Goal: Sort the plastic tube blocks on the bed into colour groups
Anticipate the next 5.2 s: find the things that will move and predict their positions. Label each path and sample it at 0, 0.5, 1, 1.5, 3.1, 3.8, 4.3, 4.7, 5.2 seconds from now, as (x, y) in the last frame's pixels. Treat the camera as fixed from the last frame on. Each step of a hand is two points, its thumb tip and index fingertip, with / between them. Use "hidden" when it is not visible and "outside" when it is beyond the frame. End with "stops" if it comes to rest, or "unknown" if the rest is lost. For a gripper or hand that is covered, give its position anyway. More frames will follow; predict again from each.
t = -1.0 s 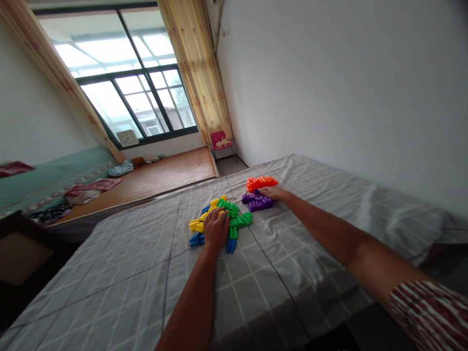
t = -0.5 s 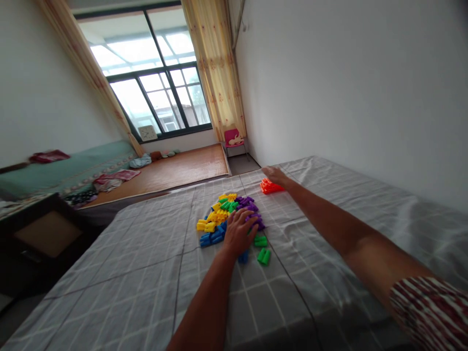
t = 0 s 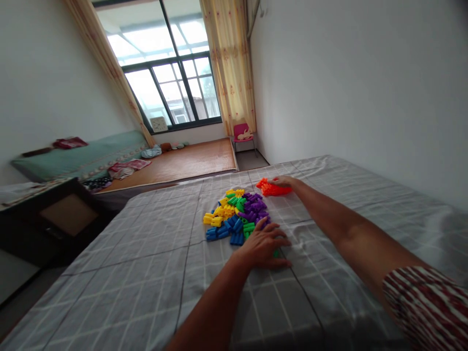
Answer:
pile of mixed-colour tube blocks: (235, 216) (239, 215) (239, 214) (231, 221) (233, 221) (230, 219) (235, 218) (244, 220) (246, 222)
left hand: (291, 268)/(292, 246) (260, 234)/(263, 231) (214, 210)/(214, 208) (203, 206)/(208, 207) (252, 211)/(255, 204) (245, 212)/(245, 215) (219, 203)/(224, 205) (252, 216)/(258, 212) (221, 202)/(226, 198)

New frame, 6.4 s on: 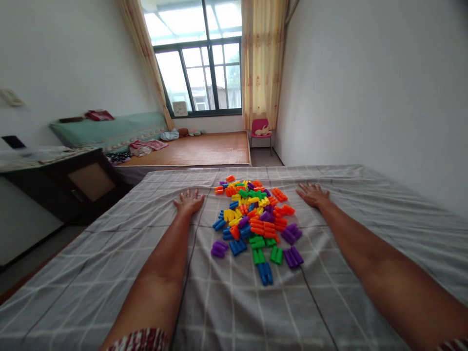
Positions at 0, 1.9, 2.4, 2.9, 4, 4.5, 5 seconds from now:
left hand: (203, 194)/(196, 190) (216, 205)/(214, 199) unknown
right hand: (297, 190)/(301, 185) (299, 201)/(295, 198) (276, 212)/(271, 205) (282, 201)/(275, 197) (305, 188)/(291, 192) (282, 195)/(274, 193) unknown

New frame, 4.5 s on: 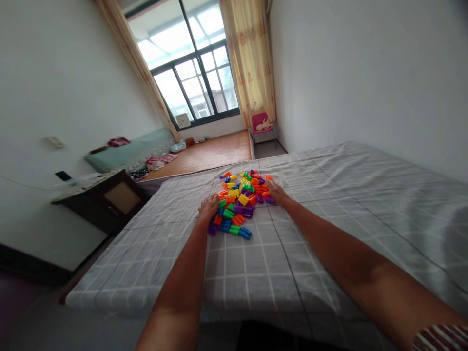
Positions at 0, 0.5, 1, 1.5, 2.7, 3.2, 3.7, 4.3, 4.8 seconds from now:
purple tube block: (270, 200) (270, 200) (270, 200) (270, 200) (288, 185) (286, 180) (281, 172) stops

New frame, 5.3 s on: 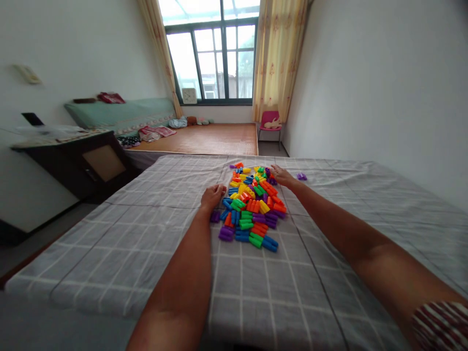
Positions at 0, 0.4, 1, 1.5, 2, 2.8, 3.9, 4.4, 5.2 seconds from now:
purple tube block: (271, 176) (258, 173) (323, 175) (310, 178) stops
purple tube block: hidden hidden (271, 183) (271, 183) (271, 183) (282, 187) (314, 180) (317, 183) (317, 183)
right hand: (271, 171)/(268, 167) (257, 176)/(256, 172) (322, 178)/(326, 176) (315, 181)/(313, 178) (315, 181)/(310, 175) (284, 191)/(277, 188) (311, 183)/(316, 182) (270, 186)/(264, 184) (292, 181)/(294, 180)

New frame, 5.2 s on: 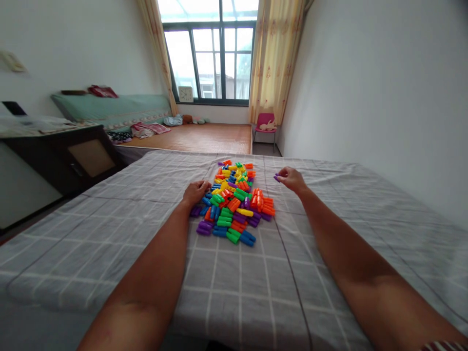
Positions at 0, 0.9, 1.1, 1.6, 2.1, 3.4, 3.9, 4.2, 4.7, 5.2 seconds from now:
purple tube block: (279, 177) (288, 180) stops
orange tube block: (257, 196) (257, 196) (257, 196) (260, 193) (263, 194) (315, 181) stops
orange tube block: (268, 203) (268, 203) (268, 203) (268, 203) (268, 203) (268, 203) (268, 203) (268, 203) (269, 202) (284, 194)
right hand: (276, 178)/(278, 178) (272, 186)/(269, 182) (265, 201)/(258, 193) (264, 190)/(264, 191) (263, 191)/(264, 192) (318, 181)/(319, 178) (315, 184)/(311, 177) (311, 180)/(309, 173) (273, 207)/(268, 199) (288, 192)/(284, 190)

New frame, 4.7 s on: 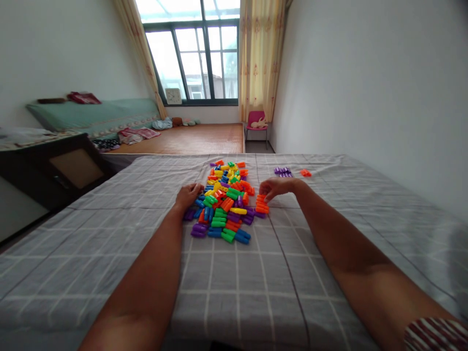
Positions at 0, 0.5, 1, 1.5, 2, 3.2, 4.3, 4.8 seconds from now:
orange tube block: (262, 199) (276, 190) (269, 201) stops
orange tube block: (263, 209) (263, 209) (261, 207) (308, 180) (317, 175) hidden (311, 172) (311, 172)
orange tube block: hidden hidden hidden hidden hidden (246, 186) (246, 186) (303, 165)
right hand: (267, 203)/(261, 196) (279, 188)/(276, 186) (265, 213)/(257, 205) (307, 180)/(306, 176) (309, 179)/(314, 175) unknown

